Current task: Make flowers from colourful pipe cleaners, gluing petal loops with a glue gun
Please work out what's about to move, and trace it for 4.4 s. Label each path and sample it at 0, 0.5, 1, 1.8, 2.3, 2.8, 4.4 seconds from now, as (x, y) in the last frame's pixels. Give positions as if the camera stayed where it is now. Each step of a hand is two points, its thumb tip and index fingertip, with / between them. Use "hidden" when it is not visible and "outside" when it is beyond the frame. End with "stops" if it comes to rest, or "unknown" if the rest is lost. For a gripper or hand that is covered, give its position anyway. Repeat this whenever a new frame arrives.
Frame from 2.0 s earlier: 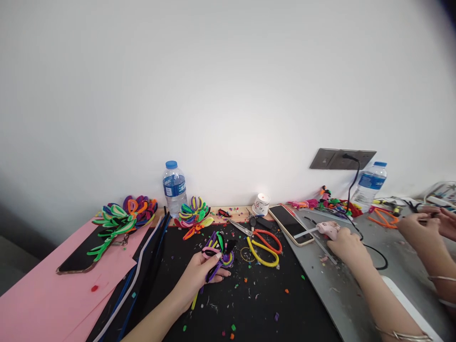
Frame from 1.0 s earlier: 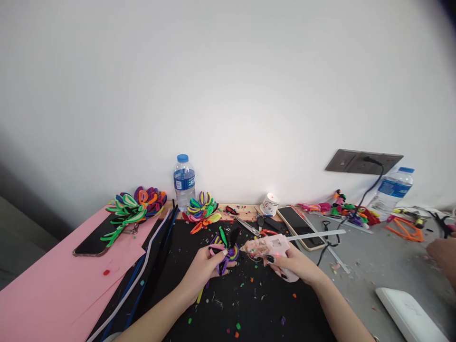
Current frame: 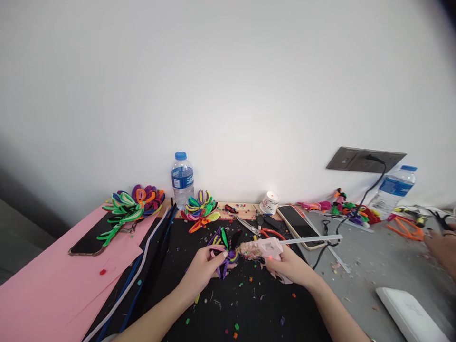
pink hot glue gun: (266, 250) (266, 250) (265, 251) (268, 253) (321, 229) (339, 233) (346, 237)
right hand: (263, 262)/(265, 259) (264, 263)/(265, 260) (265, 265)/(260, 263) (269, 261)/(258, 259) (317, 240)/(316, 247) (339, 239)/(342, 240) (252, 231)/(244, 225)

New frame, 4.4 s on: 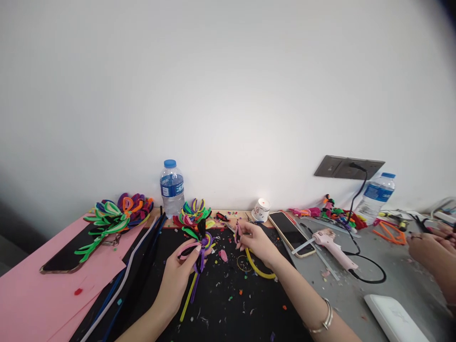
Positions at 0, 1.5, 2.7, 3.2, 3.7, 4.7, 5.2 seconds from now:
unfinished multicolour pipe cleaner flower: hidden (217, 257) (220, 264) (221, 264) (222, 266) (223, 270) (216, 258)
pink pipe cleaner petal loop: (237, 234) (237, 253) (239, 246) (240, 245) (247, 243) (237, 257) (240, 253)
right hand: (242, 239)/(234, 233) (242, 261)/(229, 258) (239, 253)/(234, 242) (243, 250)/(237, 246) (244, 243)/(249, 258) (230, 263)/(233, 270) (242, 247)/(247, 258)

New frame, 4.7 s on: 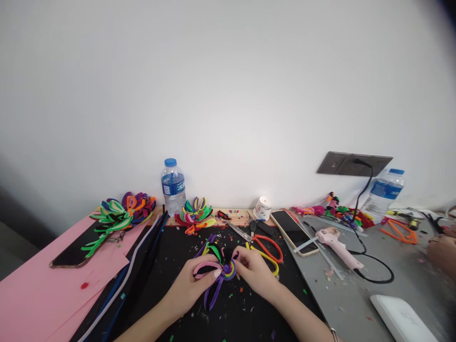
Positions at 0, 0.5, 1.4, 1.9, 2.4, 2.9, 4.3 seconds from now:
unfinished multicolour pipe cleaner flower: (224, 268) (216, 256) (218, 260) stops
pink pipe cleaner petal loop: (237, 256) (241, 251) (235, 255) (236, 256) (237, 262) (233, 264) (232, 264)
left hand: (220, 269)/(222, 267) (216, 255)/(216, 251) (219, 260)/(218, 256) (220, 260)/(218, 258) (222, 262)/(220, 265) stops
right hand: (231, 261)/(234, 268) (243, 246)/(248, 257) (236, 253)/(240, 262) (234, 255)/(240, 264) (231, 258)/(238, 268) (230, 260)/(233, 269) (229, 261)/(231, 271)

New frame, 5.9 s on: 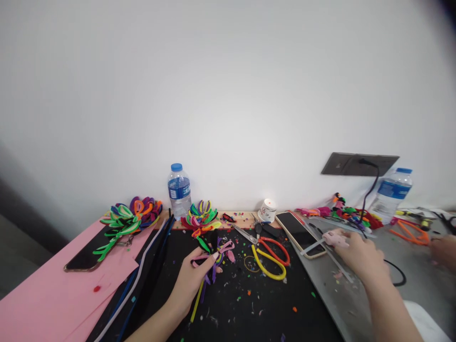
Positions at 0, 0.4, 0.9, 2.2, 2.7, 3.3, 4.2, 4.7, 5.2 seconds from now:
pink hot glue gun: (339, 240) (337, 241) (319, 227) (259, 261) (258, 261) (248, 272) (306, 230) (334, 233) (333, 236)
left hand: (219, 253)/(220, 250) (220, 255)/(221, 249) (221, 258)/(223, 250) (227, 261)/(224, 262) (226, 261)/(224, 262) (223, 262)/(223, 261) (221, 254)/(219, 255) (220, 254)/(220, 253) (215, 250)/(215, 253)
right hand: (335, 242)/(341, 237) (339, 251)/(346, 243) (306, 232)/(306, 227) (257, 273)/(251, 272) (257, 272)/(252, 274) (253, 274)/(258, 280) (299, 238)/(296, 244) (335, 242)/(336, 243) (329, 234)/(330, 232)

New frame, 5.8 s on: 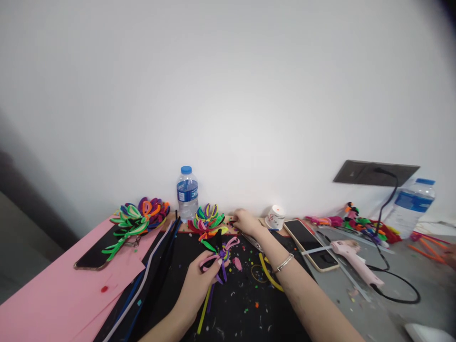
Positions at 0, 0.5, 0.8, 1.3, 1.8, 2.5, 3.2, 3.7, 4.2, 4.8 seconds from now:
unfinished multicolour pipe cleaner flower: (222, 255) (223, 255) (231, 264) (234, 265) stops
pink pipe cleaner petal loop: (232, 243) (233, 242) (240, 253) (244, 257) stops
black and red pipe cleaner petal loop: (232, 221) (253, 243) hidden hidden hidden hidden hidden hidden hidden hidden
left hand: (225, 257)/(223, 258) (224, 257)/(224, 260) (231, 266)/(229, 260) (234, 268)/(230, 262) (233, 269)/(229, 263) (235, 272)/(232, 269) (235, 268)/(232, 265) (233, 267)/(230, 262) stops
right hand: (235, 223)/(235, 222) (251, 238)/(254, 242) (238, 263)/(238, 264) (240, 271)/(238, 271) (246, 262)/(242, 262) (246, 275)/(241, 265) (248, 260)/(243, 258) (250, 253)/(252, 258) (248, 256)/(255, 268) (249, 255)/(246, 257)

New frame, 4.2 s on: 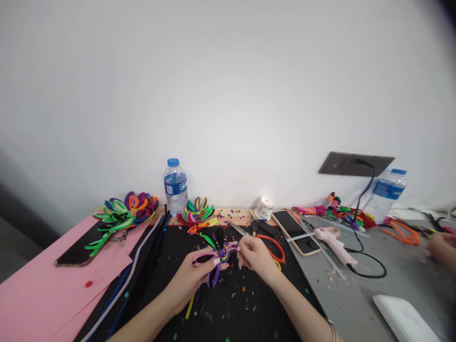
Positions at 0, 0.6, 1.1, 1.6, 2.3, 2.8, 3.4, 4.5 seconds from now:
unfinished multicolour pipe cleaner flower: (222, 254) (222, 255) (224, 260) (214, 248) (213, 249) (212, 248) (214, 249) (216, 251)
pink pipe cleaner petal loop: (232, 247) (233, 248) (236, 255) (225, 239) (224, 239) (223, 237) (225, 239) (227, 242)
black and red pipe cleaner petal loop: hidden hidden hidden (243, 242) (233, 244) (230, 248) (227, 250) (227, 256)
left hand: (221, 256)/(219, 253) (219, 258)/(215, 252) (223, 264)/(220, 260) (213, 249)/(212, 246) (214, 250)/(213, 252) (212, 249)/(213, 251) (213, 251)/(213, 251) (214, 254)/(215, 253)
right hand: (236, 244)/(242, 256) (237, 244)/(234, 246) (232, 256)/(236, 262) (238, 244)/(241, 241) (234, 242)/(230, 247) (232, 248)/(239, 253) (230, 252)/(237, 254) (227, 260)/(232, 262)

